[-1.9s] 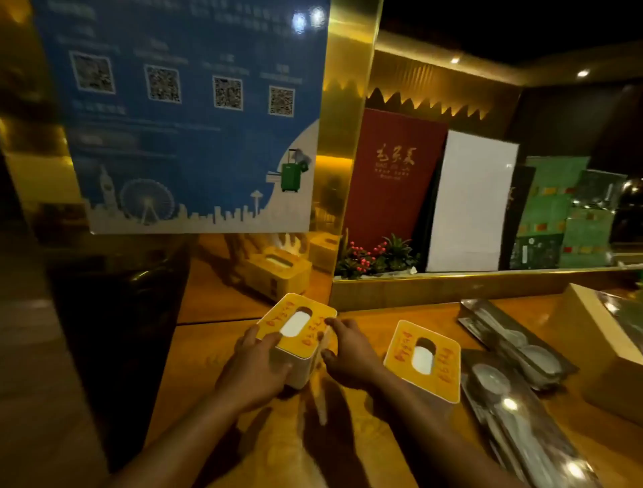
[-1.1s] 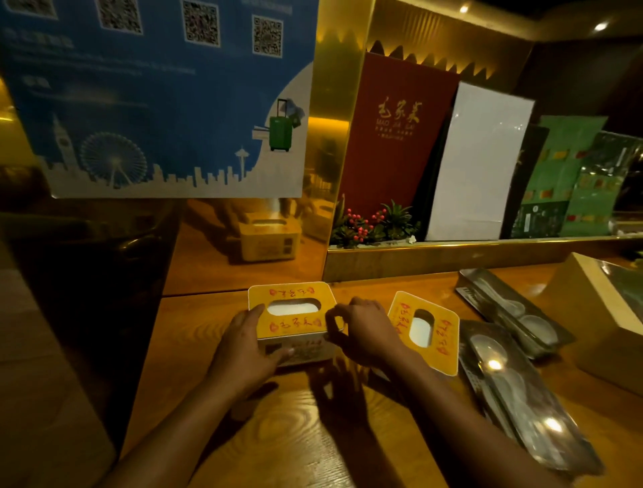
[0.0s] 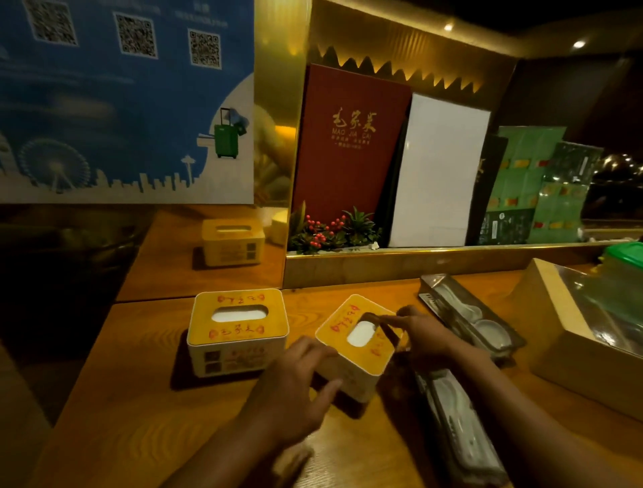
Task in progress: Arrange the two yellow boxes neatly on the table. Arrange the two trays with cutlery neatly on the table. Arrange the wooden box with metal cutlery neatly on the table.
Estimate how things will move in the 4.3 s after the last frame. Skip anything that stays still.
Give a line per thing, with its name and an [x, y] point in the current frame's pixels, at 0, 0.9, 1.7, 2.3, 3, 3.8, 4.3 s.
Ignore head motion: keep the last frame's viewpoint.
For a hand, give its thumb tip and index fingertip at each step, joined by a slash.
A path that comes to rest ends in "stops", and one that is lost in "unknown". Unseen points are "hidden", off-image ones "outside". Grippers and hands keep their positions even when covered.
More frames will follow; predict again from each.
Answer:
yellow tissue box: [357, 344] [342, 323] stops
gray tray with white spoons: [458, 423] [458, 423] [456, 397] [425, 341] [420, 348] stops
gray tray with white spoons: [469, 316] [469, 316] [469, 316] [469, 316] [456, 321] [456, 335] [446, 336]
wooden box with metal cutlery: [583, 332] [583, 332] [583, 332] [583, 332] [583, 332] [583, 332] [565, 329]
left hand: [344, 378]/[341, 343] [355, 368]/[335, 321] [472, 420]/[447, 375] [453, 380]/[431, 346] [535, 377]/[507, 340] [571, 395]/[541, 348] outside
right hand: [394, 358]/[380, 313] [373, 340]/[372, 316] [499, 471]/[474, 391] [463, 382]/[445, 345] [501, 368]/[493, 330] [614, 355]/[598, 317] outside/[640, 305]

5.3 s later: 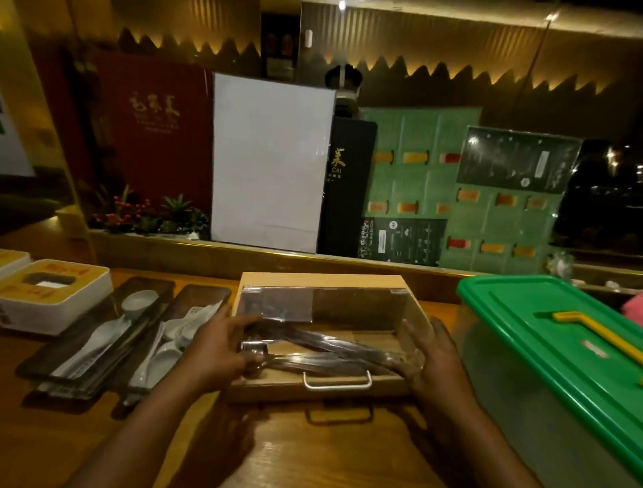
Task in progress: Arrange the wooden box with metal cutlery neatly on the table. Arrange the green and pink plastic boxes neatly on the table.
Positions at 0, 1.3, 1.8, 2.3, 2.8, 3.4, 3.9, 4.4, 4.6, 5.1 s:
wooden box with metal cutlery: [327, 335] [316, 322] stops
plastic box with green lid: [563, 367] [583, 398] [590, 397] [506, 349] [497, 342] [464, 334] stops
plastic box with pink lid: [634, 307] [634, 307] [634, 307] [634, 307] [634, 307] outside outside outside outside outside
left hand: [262, 358]/[262, 310] [329, 323]/[321, 282] outside [616, 383]/[516, 330] [586, 369]/[508, 327] outside outside outside outside outside/[639, 295]
right hand: [390, 361]/[405, 318] [565, 363]/[570, 324] outside outside/[632, 354] outside outside outside outside outside outside

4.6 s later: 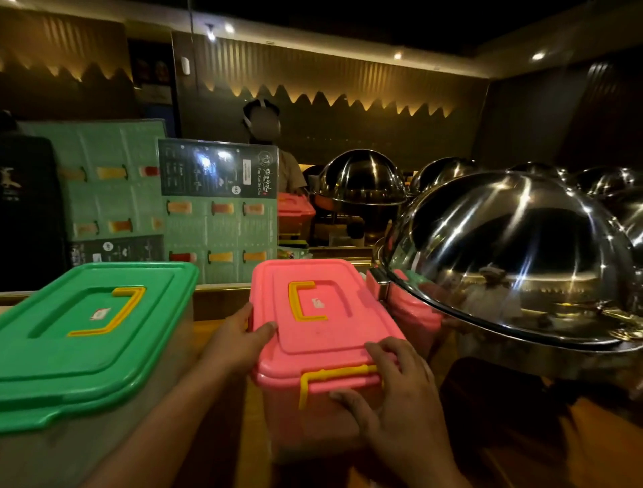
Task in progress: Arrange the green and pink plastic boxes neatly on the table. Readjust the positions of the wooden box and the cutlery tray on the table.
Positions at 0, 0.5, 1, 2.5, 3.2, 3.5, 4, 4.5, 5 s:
plastic box with green lid: [85, 362] [85, 362] [85, 362] [131, 356] [194, 331] [198, 327] stops
plastic box with pink lid: [320, 347] [314, 326] [310, 316] [317, 309] stops
left hand: [273, 323]/[259, 297] [275, 305]/[266, 287] [276, 294]/[268, 281] [27, 353]/[37, 317] [126, 312]/[130, 293] [137, 309]/[137, 291] [99, 315]/[119, 298] outside outside
right hand: [336, 390]/[366, 345] [326, 353]/[357, 320] [322, 338]/[354, 306] outside/[143, 349] [148, 363]/[223, 318] [160, 351]/[227, 310] [165, 355]/[228, 313] outside outside

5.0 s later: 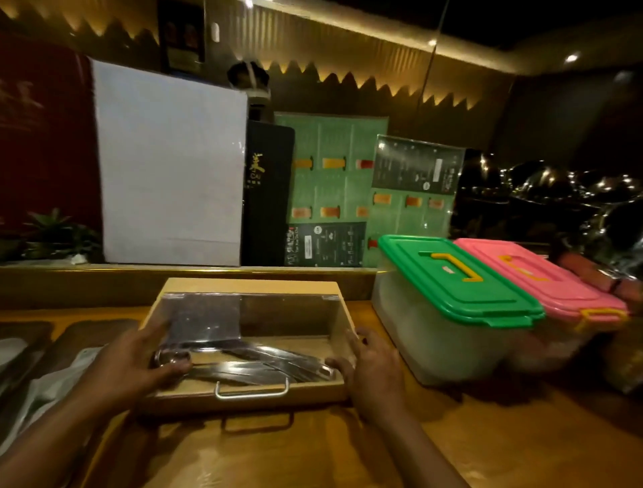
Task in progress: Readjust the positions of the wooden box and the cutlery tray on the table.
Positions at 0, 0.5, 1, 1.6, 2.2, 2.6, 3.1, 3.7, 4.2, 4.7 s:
gray tray with white spoons: [55, 382] [55, 382] [55, 382] [55, 382] [55, 382] [58, 407] [88, 390] [190, 354] [209, 341] [210, 333]
wooden box with metal cutlery: [251, 345] [294, 334] [314, 321] [317, 316] [320, 315] [329, 315] stops
left hand: [193, 366]/[185, 310] [241, 355]/[223, 308] [279, 335]/[259, 295] [280, 330]/[259, 291] [257, 333]/[239, 292] [84, 376]/[86, 339] [81, 399]/[83, 355] [180, 359]/[170, 322] [196, 345]/[189, 324] [112, 356]/[121, 331]
right hand: [330, 353]/[345, 325] [369, 353]/[386, 331] [403, 343]/[404, 321] [399, 327]/[399, 307] [363, 333]/[373, 302] [74, 449]/[123, 373] [70, 471]/[109, 405] [193, 408]/[211, 361] [206, 391]/[223, 350] [205, 385]/[226, 343]

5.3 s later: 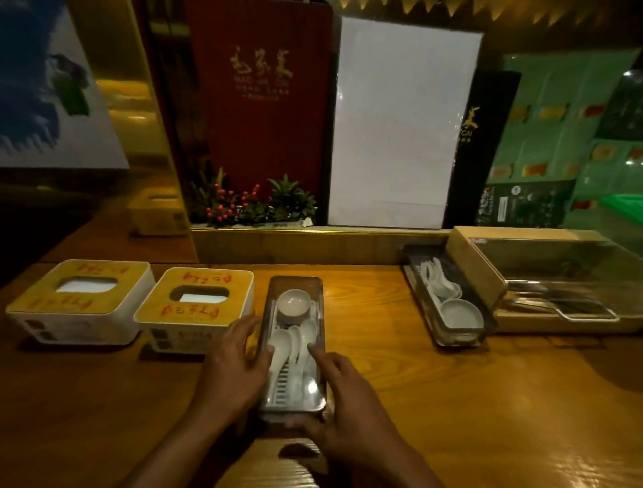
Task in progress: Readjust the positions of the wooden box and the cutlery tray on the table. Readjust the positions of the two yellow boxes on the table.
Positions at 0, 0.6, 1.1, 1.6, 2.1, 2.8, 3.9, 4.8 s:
yellow tissue box: [196, 308] [196, 308] [196, 308] [196, 308] [196, 308] [204, 309] [324, 272] [336, 267]
gray tray with white spoons: [292, 344] [346, 331] [386, 305] [391, 296] stops
left hand: [273, 344]/[264, 312] [342, 346]/[332, 319] [382, 313]/[378, 295] [382, 300]/[388, 285] [380, 301]/[388, 285] [229, 296]/[228, 269] [302, 286]/[296, 253] [243, 283]/[249, 256]
right hand: [285, 419]/[311, 340] [372, 386]/[376, 342] [408, 357]/[419, 318] [409, 339]/[422, 305] [413, 330]/[424, 299] [223, 337]/[248, 293] [343, 287]/[359, 262] [270, 287]/[279, 264]

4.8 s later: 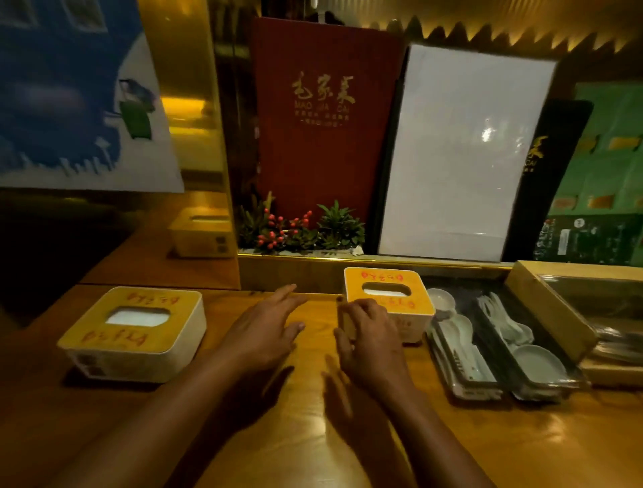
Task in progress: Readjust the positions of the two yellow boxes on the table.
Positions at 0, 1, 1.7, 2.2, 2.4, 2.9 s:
yellow tissue box: [136, 332] [246, 319] [302, 301] stops
left hand: [304, 321]/[308, 291] [227, 340]/[216, 297] [285, 313]/[273, 285] [286, 309]/[274, 281] [286, 308]/[274, 282] [286, 320]/[274, 281]
right hand: [335, 327]/[342, 301] [269, 339]/[281, 316] [326, 318]/[340, 305] [327, 312]/[339, 299] [326, 312]/[339, 298] [329, 320]/[344, 294]

